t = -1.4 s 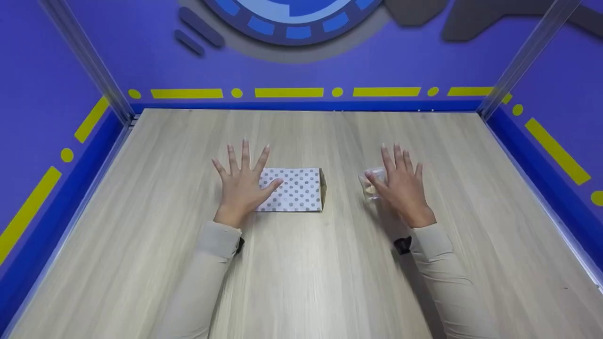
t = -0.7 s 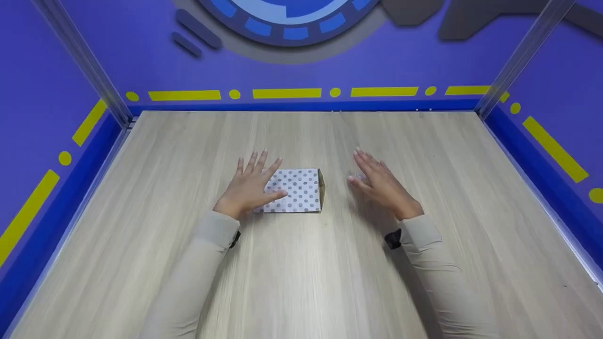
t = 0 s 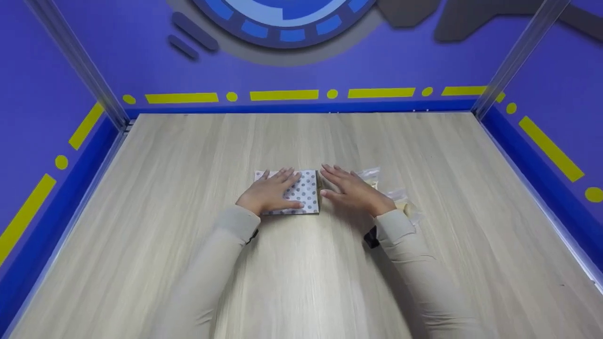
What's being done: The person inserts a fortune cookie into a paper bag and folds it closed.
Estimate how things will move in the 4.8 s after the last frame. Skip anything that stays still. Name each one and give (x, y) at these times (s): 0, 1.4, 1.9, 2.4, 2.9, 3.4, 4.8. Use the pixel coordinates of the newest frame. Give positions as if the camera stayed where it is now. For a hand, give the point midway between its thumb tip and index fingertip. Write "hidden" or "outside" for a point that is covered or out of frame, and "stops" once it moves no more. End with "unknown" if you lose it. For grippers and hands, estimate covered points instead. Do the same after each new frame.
left hand: (305, 192) (307, 197) (309, 198) (309, 199) (309, 198) (309, 196) (316, 199)

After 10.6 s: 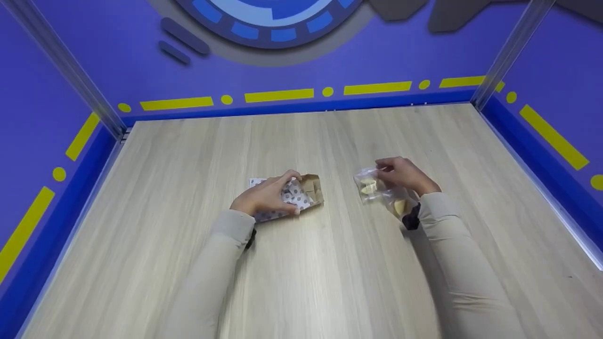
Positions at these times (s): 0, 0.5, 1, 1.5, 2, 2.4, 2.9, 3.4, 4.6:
fortune cookie in clear wrapper: (369, 186) (369, 186) (371, 183) (368, 179) (373, 174) (370, 168) (359, 162) (347, 166) (325, 182)
right hand: (379, 172) (379, 172) (380, 174) (383, 175) (385, 169) (385, 163) (377, 161) (367, 164) (344, 181)

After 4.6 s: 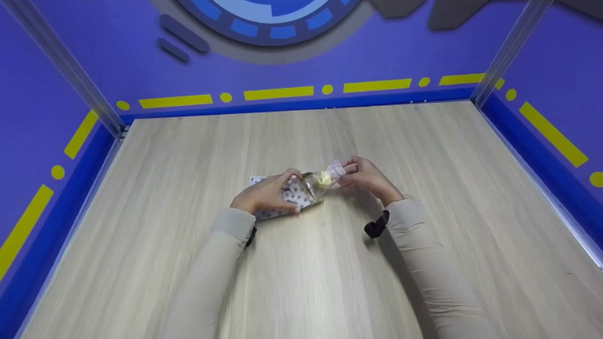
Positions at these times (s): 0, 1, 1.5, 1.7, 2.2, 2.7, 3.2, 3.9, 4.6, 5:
fortune cookie in clear wrapper: (326, 179) (314, 186) (311, 187) (311, 187) (310, 187) (310, 187) hidden hidden hidden hidden
right hand: (344, 178) (329, 183) (325, 186) (324, 187) (322, 188) (319, 189) (312, 191) (323, 177) (311, 174) (311, 171)

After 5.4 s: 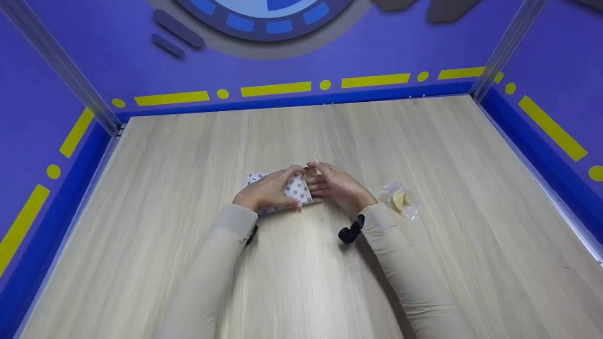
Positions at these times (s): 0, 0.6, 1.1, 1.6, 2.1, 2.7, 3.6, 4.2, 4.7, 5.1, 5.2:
fortune cookie in clear wrapper: (400, 200) (400, 200) (400, 200) (400, 200) (400, 200) (400, 200) (397, 196) (392, 193) (385, 189) (380, 185) (380, 185)
right hand: (314, 169) (325, 169) (340, 169) (362, 170) (385, 172) (400, 186) (398, 193) (395, 190) (392, 186) (385, 180) (384, 180)

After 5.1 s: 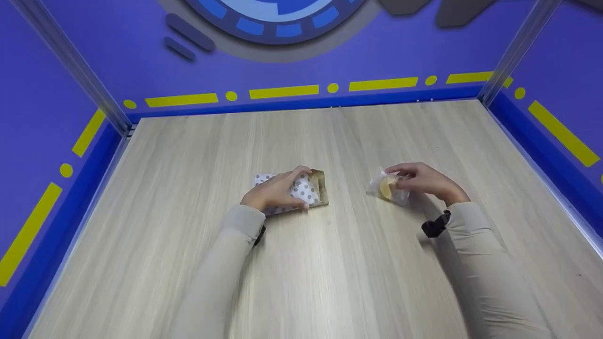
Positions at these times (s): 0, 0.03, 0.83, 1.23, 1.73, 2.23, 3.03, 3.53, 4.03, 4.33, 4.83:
fortune cookie in clear wrapper: (387, 188) (387, 188) (378, 176) (365, 175) (347, 173) (333, 177) (330, 182) (325, 185) (320, 185) (317, 184) (316, 182)
right hand: (392, 183) (392, 183) (388, 170) (375, 168) (361, 169) (347, 173) (346, 179) (338, 181) (329, 181) (327, 183) (320, 183)

